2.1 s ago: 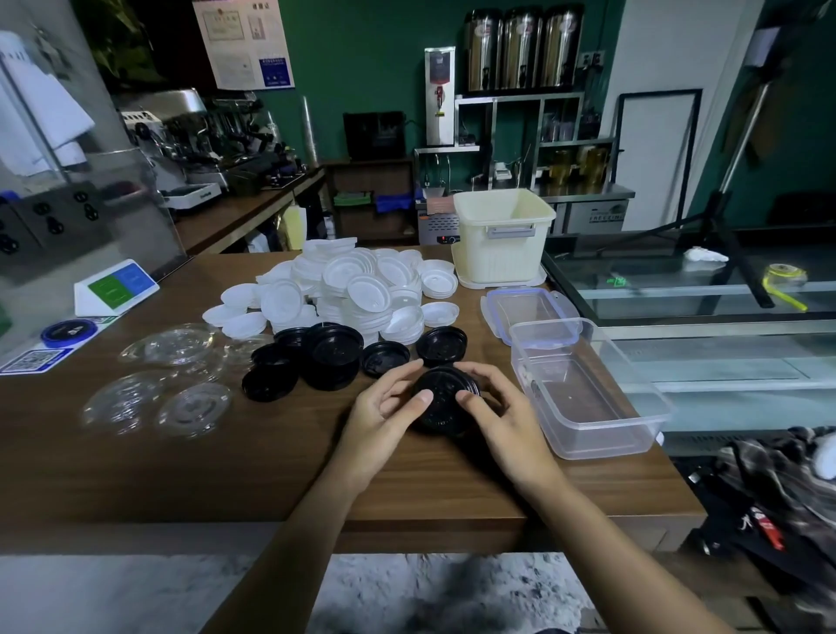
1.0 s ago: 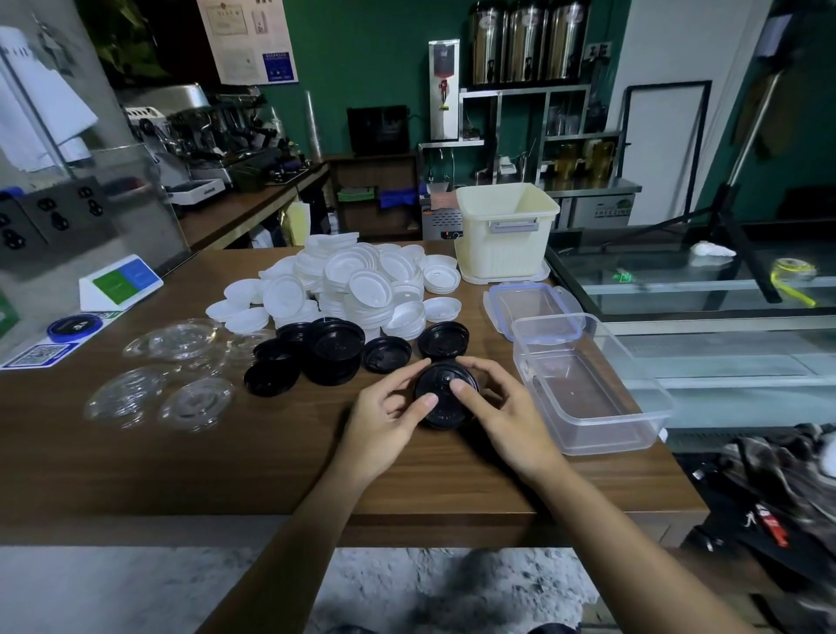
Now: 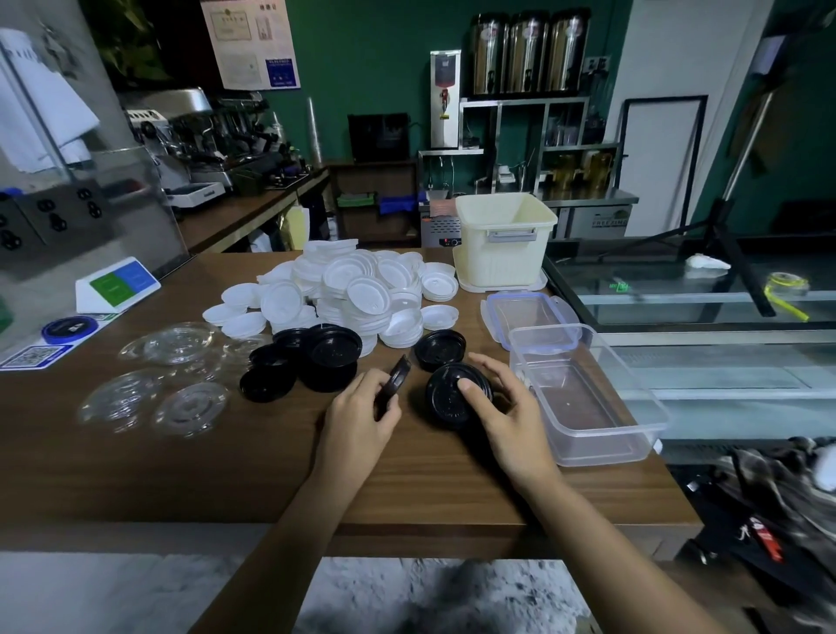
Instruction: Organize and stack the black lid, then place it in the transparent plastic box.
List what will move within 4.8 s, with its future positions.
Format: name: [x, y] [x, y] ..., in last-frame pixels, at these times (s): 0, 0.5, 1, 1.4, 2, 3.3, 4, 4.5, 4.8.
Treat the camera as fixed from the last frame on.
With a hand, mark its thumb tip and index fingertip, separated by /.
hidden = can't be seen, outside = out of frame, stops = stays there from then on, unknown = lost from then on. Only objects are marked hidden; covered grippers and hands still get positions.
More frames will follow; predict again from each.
black cup lid: [393, 384] [413, 387] [448, 395] hidden hidden hidden hidden hidden hidden
black cup lid: [439, 348] [439, 348] [439, 348] [439, 348] [439, 348] [412, 390] [450, 401] hidden hidden
left hand: [393, 399]/[391, 392] [396, 401]/[397, 369] [435, 409]/[422, 393] [435, 396]/[424, 398] [412, 376]/[428, 355] [389, 380]/[399, 344] [429, 388]/[430, 362] [428, 399]/[428, 376] [392, 399]/[399, 379]
right hand: [463, 382]/[467, 359] [467, 379]/[467, 359] [456, 388]/[460, 364] [457, 388]/[455, 371] [466, 380]/[463, 366] [457, 387]/[457, 363] [460, 386]/[455, 370] [455, 393]/[453, 373] [460, 388]/[459, 368]

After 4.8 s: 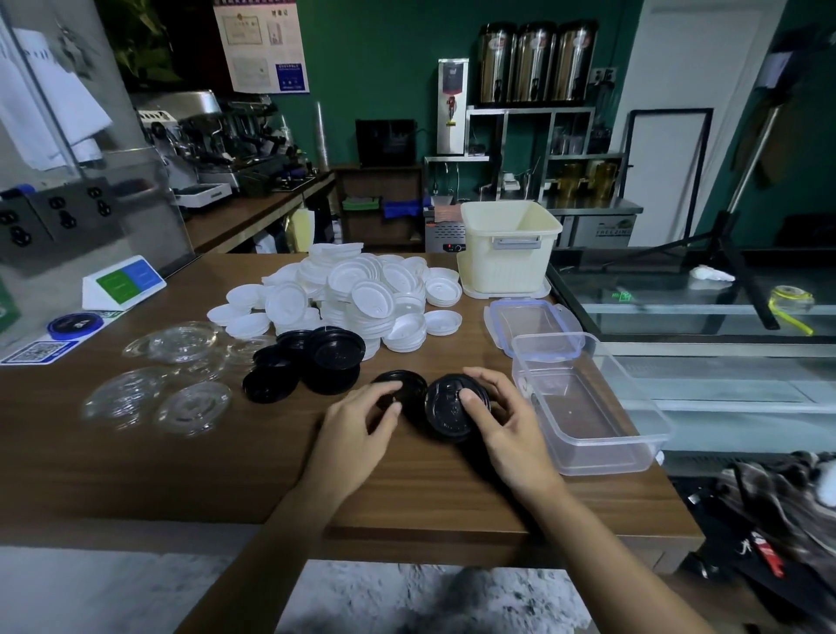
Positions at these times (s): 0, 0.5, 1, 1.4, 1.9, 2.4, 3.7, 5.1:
stack of black lids: [456, 407] [454, 405] [459, 403] [464, 401] [455, 407] [457, 407] [444, 407] [571, 354]
black cup lid: [398, 391] [389, 390] [386, 394] [412, 395] [449, 403] hidden hidden hidden
left hand: [395, 403]/[401, 383] [391, 418]/[389, 414] [361, 397]/[369, 372] [387, 389]/[403, 359] [444, 386]/[444, 345] [435, 396]/[435, 371] [433, 400]/[426, 374] [574, 369]/[559, 323]
right hand: [463, 393]/[462, 374] [447, 408]/[459, 373] [448, 410]/[462, 371] [459, 396]/[462, 369] [461, 392]/[459, 371] [454, 397]/[460, 374] [456, 395]/[455, 376] [584, 337]/[586, 336]

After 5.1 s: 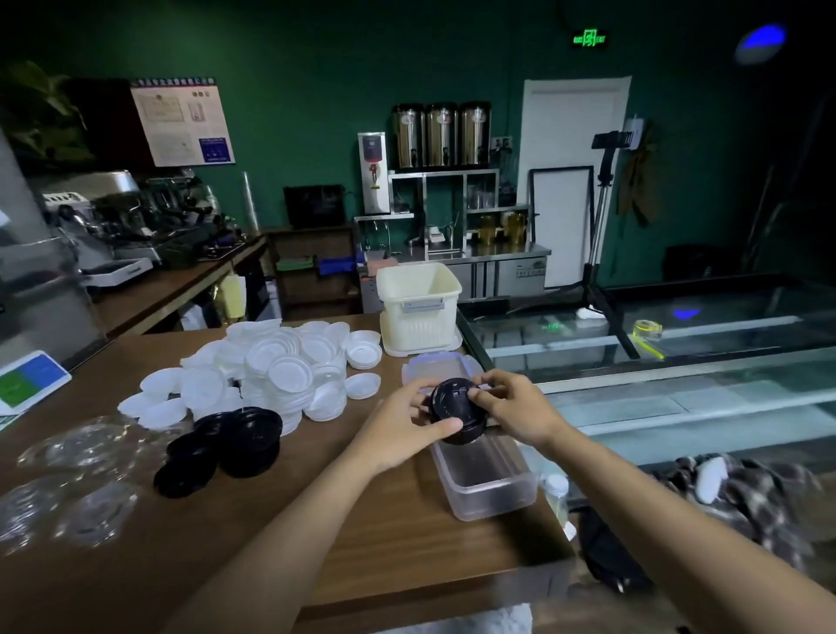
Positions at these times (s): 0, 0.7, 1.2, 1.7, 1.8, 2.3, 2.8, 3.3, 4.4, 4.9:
black cup lid: [251, 427] [251, 427] [251, 427] [251, 427] [251, 427] [258, 431] [265, 434] [329, 451] stops
left hand: [459, 424]/[446, 383] [454, 426]/[445, 396] [454, 421]/[449, 411] [453, 416]/[448, 399] [440, 402]/[432, 386] [294, 441]/[294, 425] [264, 478]/[270, 470] [320, 472]/[324, 470] [323, 471]/[313, 423] [312, 456]/[299, 436]
right hand: [469, 393]/[470, 392] [469, 415]/[463, 390] [465, 423]/[470, 414] [466, 426]/[468, 413] [463, 417]/[465, 398] [347, 439]/[350, 431] [334, 472]/[333, 463] [370, 461]/[358, 430] [331, 454]/[333, 431] [323, 473]/[334, 436]

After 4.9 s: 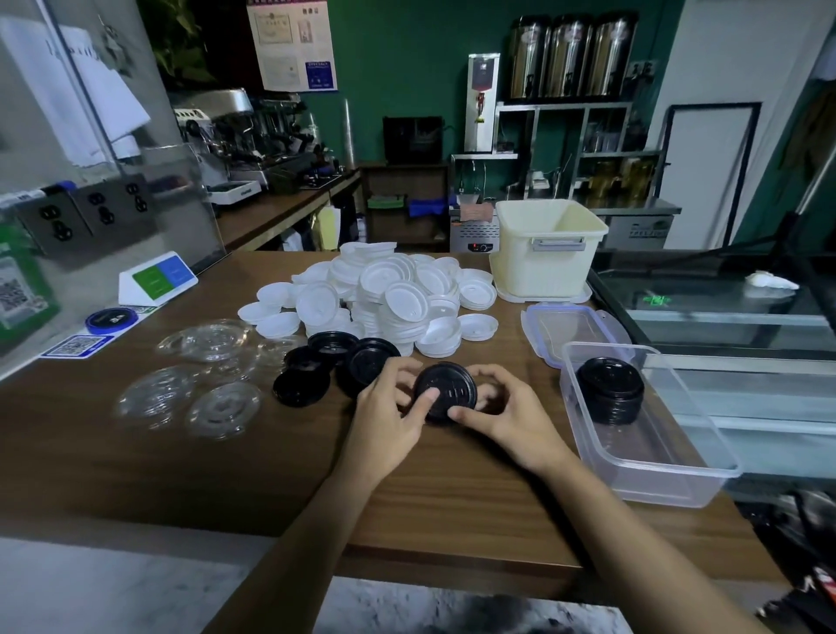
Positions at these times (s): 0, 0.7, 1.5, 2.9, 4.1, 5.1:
black cup lid: [444, 392] [463, 399] [487, 395] [460, 404] [462, 394] [464, 409]
black cup lid: [374, 359] [375, 365] [452, 392] [459, 401] hidden hidden
black cup lid: hidden hidden [383, 371] [383, 371] [397, 363] [448, 395]
left hand: [435, 392]/[423, 368] [376, 396]/[383, 379] [422, 394]/[429, 376] [443, 392]/[435, 384] [406, 388]/[396, 368] [437, 392]/[415, 364]
right hand: [449, 412]/[460, 374] [467, 399]/[466, 370] [487, 384]/[478, 368] [464, 399]/[464, 374] [470, 391]/[476, 363] [474, 381]/[471, 376]

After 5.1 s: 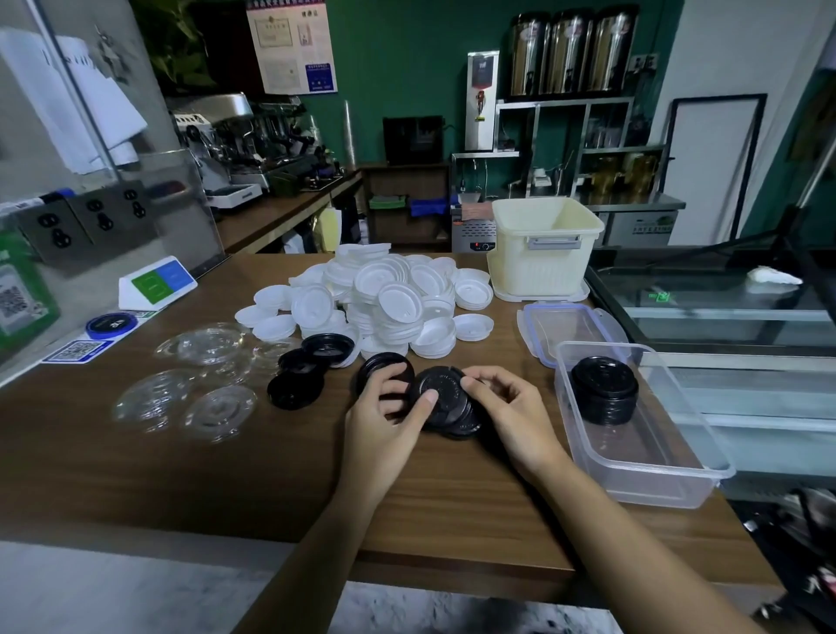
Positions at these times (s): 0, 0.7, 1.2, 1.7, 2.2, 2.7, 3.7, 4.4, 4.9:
black cup lid: [384, 373] [384, 373] [384, 373] [384, 373] [381, 381] [399, 381] [430, 400] [440, 417] hidden
left hand: [427, 393]/[406, 365] [431, 400]/[422, 383] [432, 400]/[429, 378] [430, 397]/[425, 372] [377, 411]/[391, 396] [382, 381]/[376, 350] [419, 405]/[401, 371] [420, 407]/[411, 381] [426, 407]/[415, 390]
right hand: [465, 382]/[462, 377] [458, 394]/[455, 379] [457, 394]/[451, 374] [456, 391]/[448, 380] [460, 388]/[460, 375] [460, 394]/[461, 376] [455, 388]/[457, 380] [453, 395]/[453, 383] [449, 403]/[448, 386]

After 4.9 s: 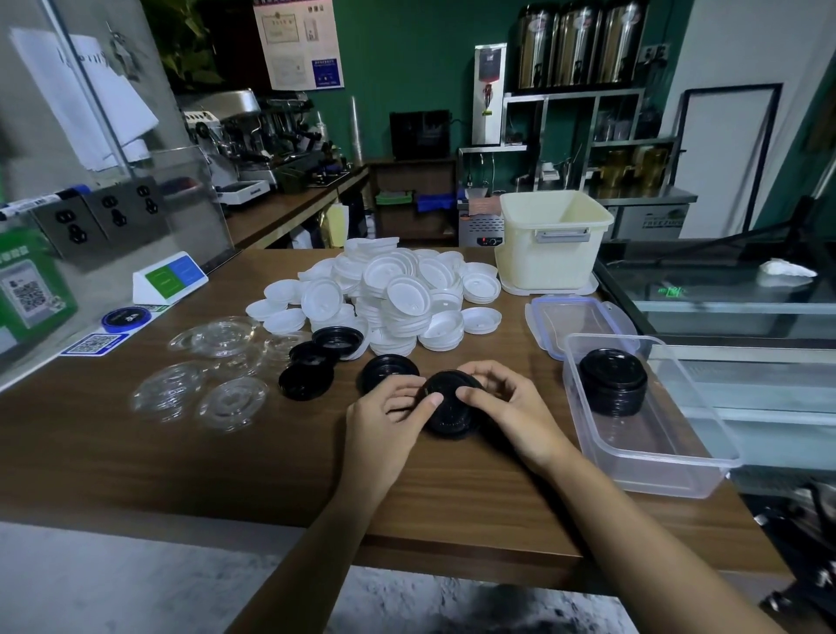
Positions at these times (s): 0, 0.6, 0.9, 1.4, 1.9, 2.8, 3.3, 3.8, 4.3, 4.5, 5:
black cup lid: [451, 404] [448, 407] [460, 398] [462, 395] [466, 392] [454, 395] [448, 400] [444, 400] [441, 389] [451, 385] [451, 392]
black cup lid: [388, 374] [388, 374] [386, 378] [385, 366] [427, 374] [453, 392] hidden hidden hidden hidden hidden
left hand: [435, 397]/[424, 381] [439, 400]/[428, 375] [388, 401]/[394, 383] [389, 390]/[380, 371] [412, 385]/[407, 358] [447, 407]/[432, 378] [424, 388]/[427, 379] [421, 388]/[424, 378] [417, 383]/[408, 366] [393, 404]/[395, 383] [375, 408]/[393, 388]
right hand: [458, 393]/[456, 377] [454, 396]/[450, 374] [459, 384]/[463, 364] [465, 384]/[466, 363] [476, 386]/[472, 362] [462, 387]/[466, 368] [460, 389]/[456, 369] [456, 391]/[451, 360] stops

